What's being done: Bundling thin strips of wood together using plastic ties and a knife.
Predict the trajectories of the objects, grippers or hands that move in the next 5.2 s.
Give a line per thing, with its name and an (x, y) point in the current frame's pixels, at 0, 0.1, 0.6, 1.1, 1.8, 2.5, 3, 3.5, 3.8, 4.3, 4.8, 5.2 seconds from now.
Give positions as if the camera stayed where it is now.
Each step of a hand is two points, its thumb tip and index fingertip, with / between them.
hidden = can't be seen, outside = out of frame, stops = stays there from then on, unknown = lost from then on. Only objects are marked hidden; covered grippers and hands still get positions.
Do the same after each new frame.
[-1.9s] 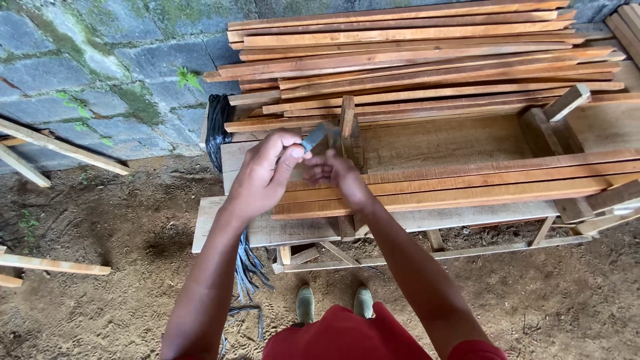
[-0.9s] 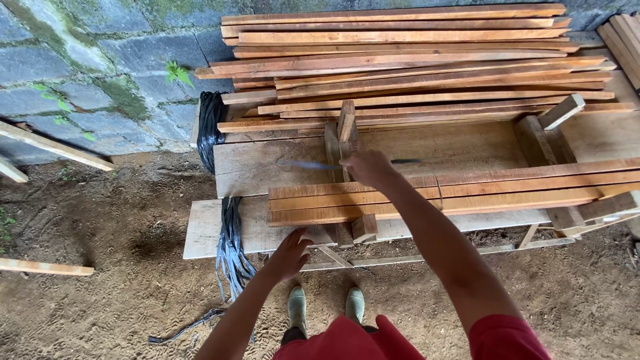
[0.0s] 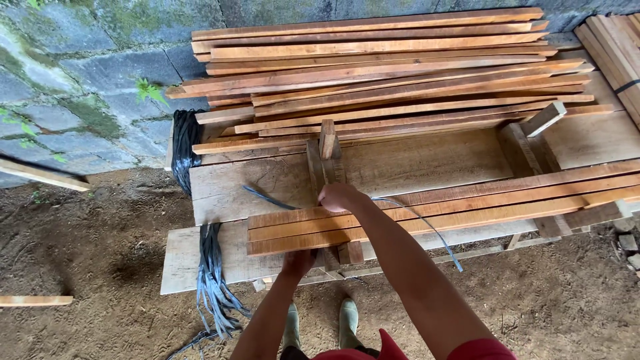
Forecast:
black plastic tie: (345, 203) (342, 203) (320, 204) (339, 228) (329, 279) (318, 213) (317, 212) (313, 225) (324, 219) (307, 217) (314, 219) (316, 221)
left hand: (319, 244)/(314, 235) (318, 243)/(315, 232) (314, 264)/(321, 247) (325, 288)/(336, 273) (322, 276)/(333, 266) (317, 183)/(316, 178) (318, 186)/(317, 189) (320, 199)/(323, 202) (312, 195)/(321, 205) (303, 194)/(312, 208) (289, 207)/(294, 206) (299, 201)/(308, 214)
right hand: (324, 201)/(321, 205) (328, 203)/(323, 208) (323, 205)/(319, 200) (347, 219)/(341, 223) (334, 223)/(323, 223) (321, 180)/(315, 173) (321, 185)/(316, 183) (333, 199)/(324, 199) (327, 193)/(315, 190) (326, 188)/(319, 186) (315, 181)/(312, 184) (314, 172)/(313, 180)

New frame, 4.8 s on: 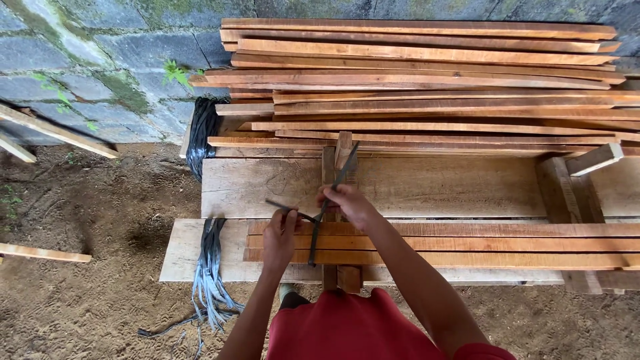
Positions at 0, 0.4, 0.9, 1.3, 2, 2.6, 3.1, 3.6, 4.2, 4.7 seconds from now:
black plastic tie: (316, 228) (318, 230) (311, 228) (310, 235) (312, 236) (312, 242) (312, 242) (309, 242) (311, 238) (309, 233)
bundle of thin wood strips: (458, 245) (458, 245) (458, 245) (450, 248) (443, 247) (455, 251) (453, 251) stops
left hand: (291, 213)/(297, 212) (302, 209)/(310, 223) (299, 229)/(307, 248) (292, 216)/(303, 229) (297, 217)/(306, 234) (293, 234)/(299, 251) (293, 228)/(301, 233) (291, 231)/(301, 222) (306, 226)/(311, 228) (301, 221)/(311, 241)
right hand: (323, 188)/(320, 190) (325, 175)/(323, 184) (313, 171)/(309, 187) (290, 192)/(299, 207) (294, 197)/(299, 202) (293, 204)/(298, 208) (294, 201)/(301, 212) (292, 193)/(299, 207) (322, 189)/(319, 197) (297, 183)/(301, 196)

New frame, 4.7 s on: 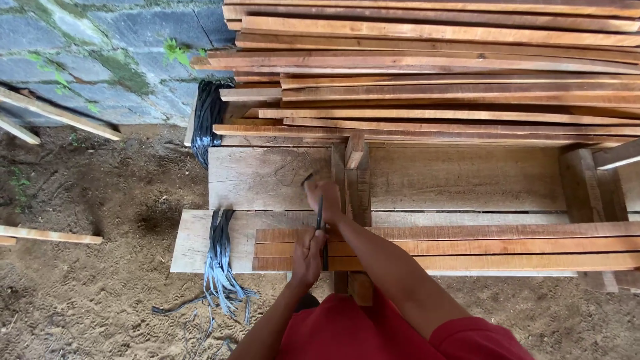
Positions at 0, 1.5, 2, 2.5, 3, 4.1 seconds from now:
left hand: (316, 227)/(327, 247) (330, 245)/(330, 250) (319, 220)/(317, 239) (301, 210)/(315, 223) (316, 228)/(318, 229) (328, 226)/(324, 227)
right hand: (309, 182)/(314, 196) (295, 200)/(308, 209) (345, 192)/(346, 209) (329, 242)/(334, 246) (328, 241)/(331, 244) (328, 205)/(321, 220)

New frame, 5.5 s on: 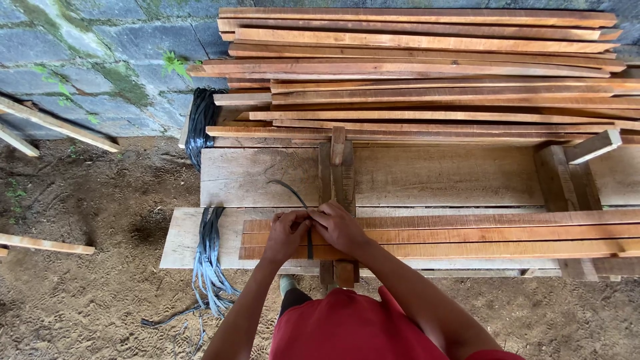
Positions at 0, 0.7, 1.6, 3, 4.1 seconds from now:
left hand: (309, 223)/(309, 218) (306, 220)/(300, 222) (307, 220)/(305, 220) (295, 242)/(297, 241) (225, 248)/(212, 247)
right hand: (315, 223)/(308, 215) (310, 218)/(305, 215) (310, 212)/(309, 218) (302, 182)/(311, 187) (264, 247)/(268, 221)

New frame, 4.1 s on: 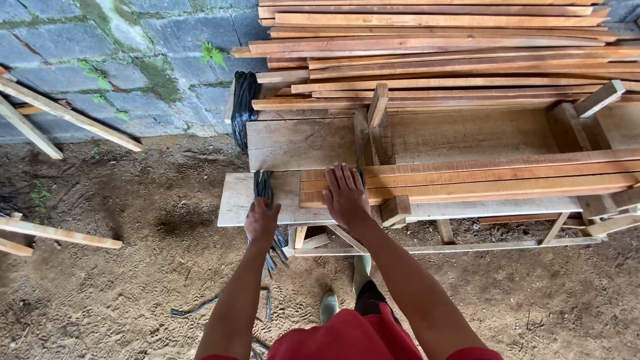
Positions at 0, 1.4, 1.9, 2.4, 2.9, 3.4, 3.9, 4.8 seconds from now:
black plastic tie: hidden (249, 215) (333, 194) (493, 189) (505, 145) (593, 115) (567, 136) (540, 151)
left hand: (279, 205)/(267, 206) (244, 162)/(247, 171) (337, 170)/(339, 168) (470, 162)/(466, 155) (562, 163)/(558, 157) (569, 153)/(548, 131) (560, 195)/(557, 144) (559, 191)/(556, 150)
right hand: (325, 192)/(327, 169) (321, 189)/(324, 168) (356, 174)/(338, 175) (520, 206)/(516, 213) (559, 194)/(556, 168) outside (569, 126)/(566, 127) (548, 153)/(545, 160)

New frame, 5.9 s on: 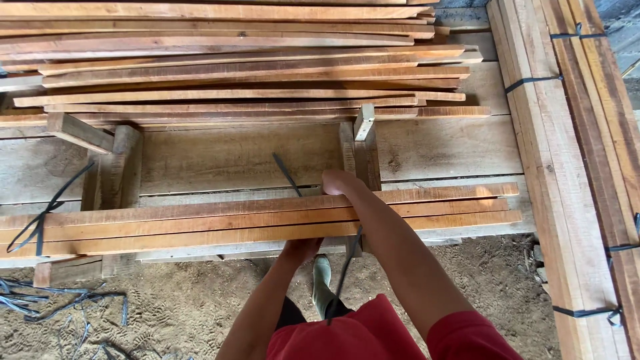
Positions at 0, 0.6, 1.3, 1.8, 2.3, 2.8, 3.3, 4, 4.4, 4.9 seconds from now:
black plastic tie: (315, 192) (343, 239) (364, 254) (332, 213) (331, 205) (336, 205) (339, 193) (336, 209) (336, 198) (338, 201)
left hand: (321, 241)/(325, 234) (338, 270)/(348, 261) (353, 241)/(353, 233) (339, 202)/(337, 206) (336, 204)/(333, 204) (341, 205)/(337, 206) (342, 195)/(344, 203) (327, 190)/(347, 205) (323, 182)/(331, 181) (307, 198)/(309, 203)
right hand: (330, 187)/(331, 192) (350, 191)/(347, 190) (356, 256)/(355, 254) (357, 190)/(361, 198) (356, 188)/(358, 185) (331, 199)/(324, 196) (347, 190)/(343, 180) (347, 197)/(339, 194) (348, 193)/(341, 184) (353, 153)/(351, 161)

